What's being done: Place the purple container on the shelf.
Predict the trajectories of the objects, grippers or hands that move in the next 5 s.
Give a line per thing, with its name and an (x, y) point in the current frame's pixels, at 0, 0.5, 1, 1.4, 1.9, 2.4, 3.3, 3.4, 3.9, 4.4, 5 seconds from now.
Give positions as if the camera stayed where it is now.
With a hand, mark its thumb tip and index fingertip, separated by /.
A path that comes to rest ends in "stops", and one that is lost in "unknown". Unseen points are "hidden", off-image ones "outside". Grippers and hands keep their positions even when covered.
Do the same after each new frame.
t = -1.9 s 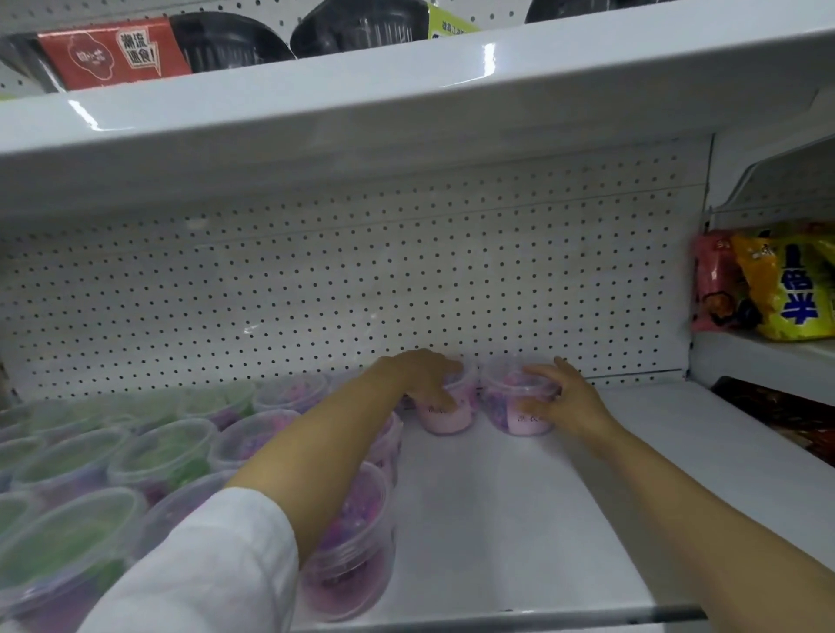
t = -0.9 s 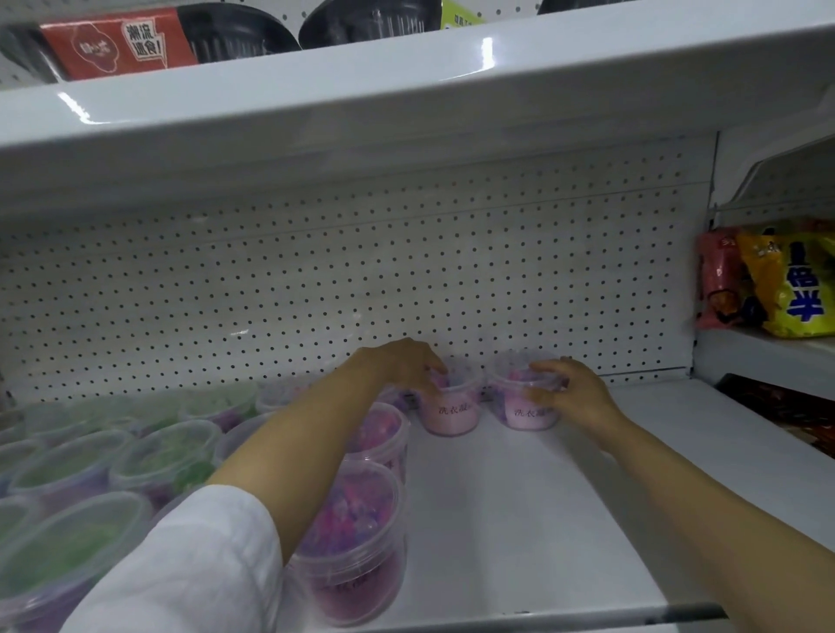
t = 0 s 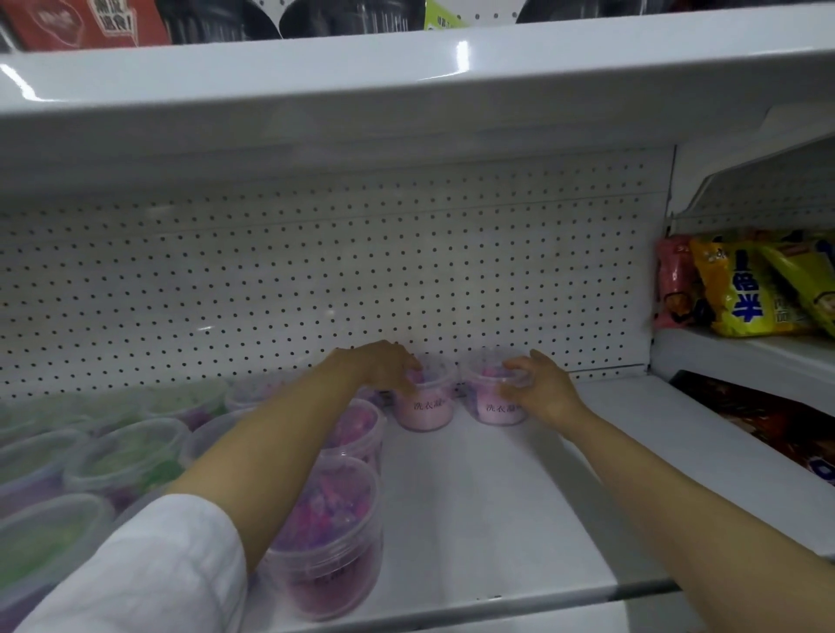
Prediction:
left hand: (417, 390)/(419, 365) (400, 426)/(409, 337) (253, 528)/(280, 360) outside outside unknown
right hand: (496, 388)/(505, 360) (458, 414)/(477, 338) (381, 546)/(435, 382) outside/(292, 612) unknown

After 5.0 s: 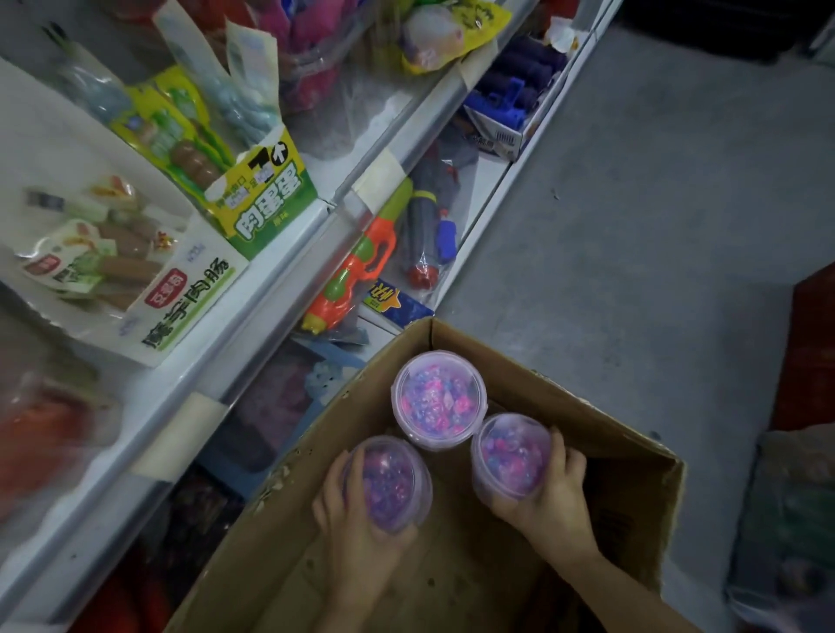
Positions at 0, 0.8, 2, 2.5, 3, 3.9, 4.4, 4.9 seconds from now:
purple laundry pod tub: (388, 484) hidden hidden hidden hidden hidden hidden outside
purple laundry pod tub: (511, 459) hidden hidden hidden hidden hidden hidden outside

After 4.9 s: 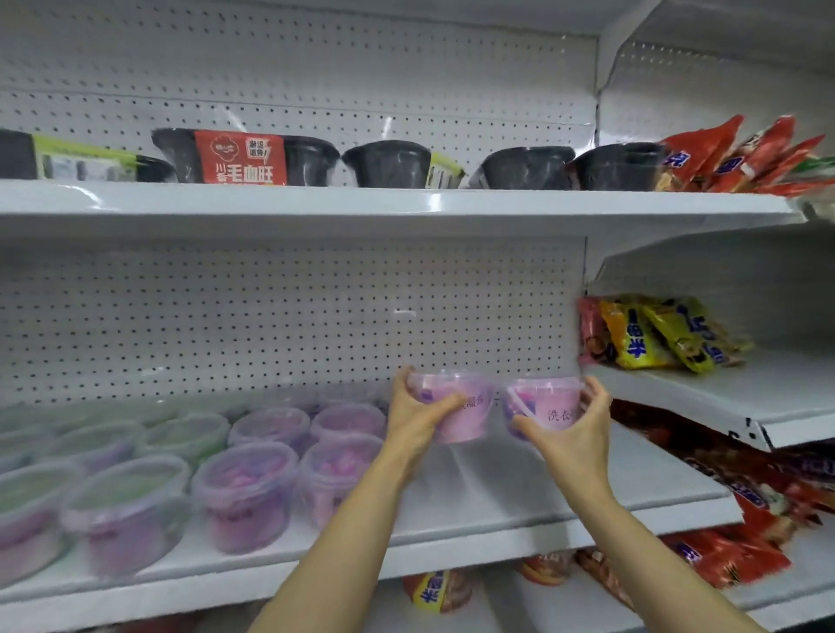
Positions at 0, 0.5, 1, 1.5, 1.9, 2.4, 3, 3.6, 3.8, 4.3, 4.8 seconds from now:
purple laundry pod tub: (454, 406) (433, 439) (427, 434) (422, 431) (419, 429) stops
purple laundry pod tub: (544, 409) (506, 428) (495, 431) (488, 428) stops
left hand: (468, 399)/(419, 367) (467, 438)/(404, 411) (469, 426)/(389, 423) (459, 417)/(391, 425) (438, 428)/(392, 428) (460, 443)/(394, 428) (389, 445)/(352, 348) (294, 483)/(312, 363) (297, 499)/(325, 366) outside/(200, 444) outside/(30, 503)
right hand: (511, 418)/(580, 372) (481, 441)/(532, 399) (480, 436)/(520, 400) (472, 431)/(511, 400) (468, 432)/(507, 400) (475, 432)/(517, 388) (482, 438)/(510, 363) (388, 476)/(457, 388) (359, 507)/(441, 401) outside/(338, 603) outside

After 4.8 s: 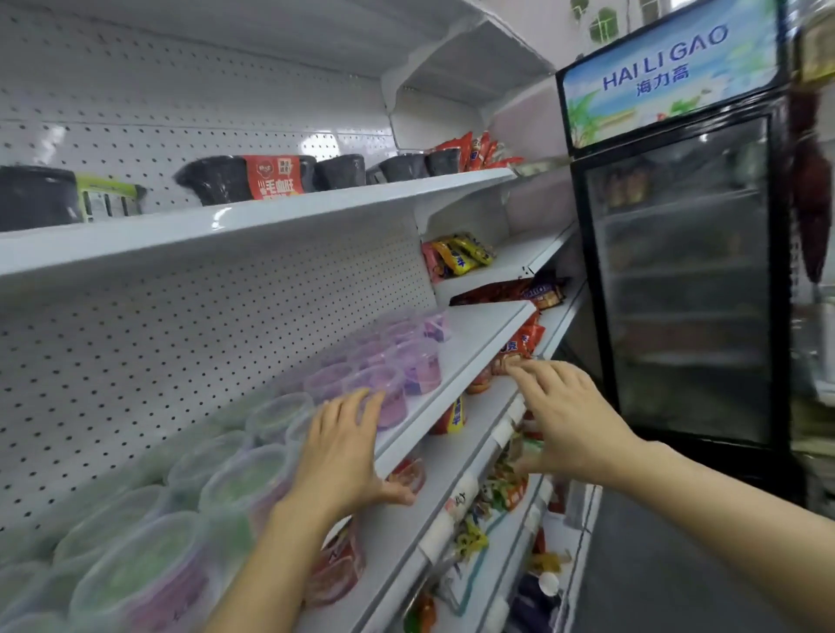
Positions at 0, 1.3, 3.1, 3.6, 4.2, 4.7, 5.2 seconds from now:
purple laundry pod tub: hidden hidden outside outside hidden hidden (530, 460)
purple laundry pod tub: hidden hidden outside outside hidden outside (429, 457)

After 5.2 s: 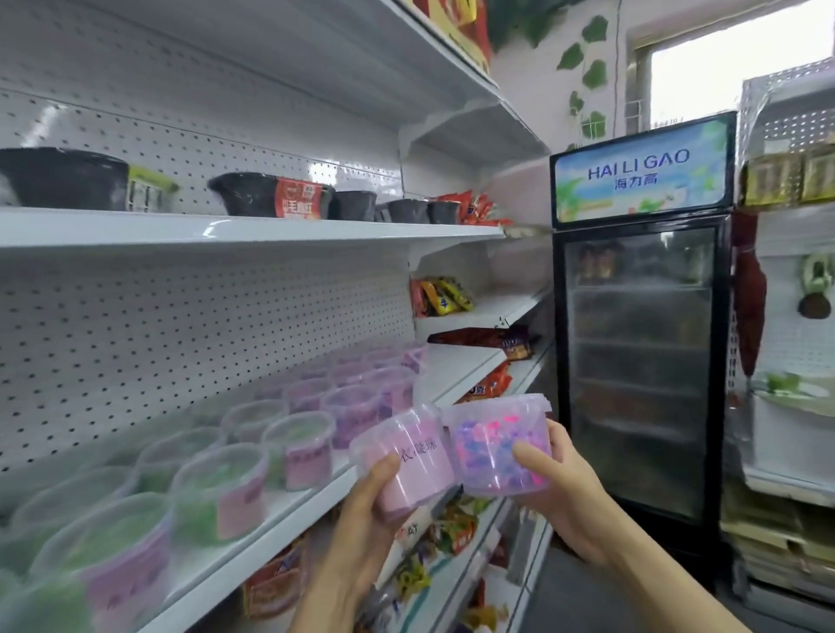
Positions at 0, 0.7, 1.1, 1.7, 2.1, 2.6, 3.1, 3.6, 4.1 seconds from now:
purple laundry pod tub: (500, 445) (528, 338) (494, 337) (458, 353) stops
purple laundry pod tub: (404, 459) (451, 363) (439, 364) (432, 368) stops
left hand: (408, 464)/(414, 449) (459, 356)/(437, 359) (445, 359)/(422, 360) (444, 367)/(410, 363) (435, 380)/(419, 380) (427, 364)/(428, 349) (428, 375)/(423, 354) stops
right hand: (505, 459)/(508, 411) (514, 356)/(506, 335) (476, 358)/(486, 338) (444, 371)/(462, 347) (452, 370)/(461, 340) (457, 366)/(453, 340) (459, 359)/(451, 341) (463, 355)/(456, 345) (459, 360)/(455, 347)

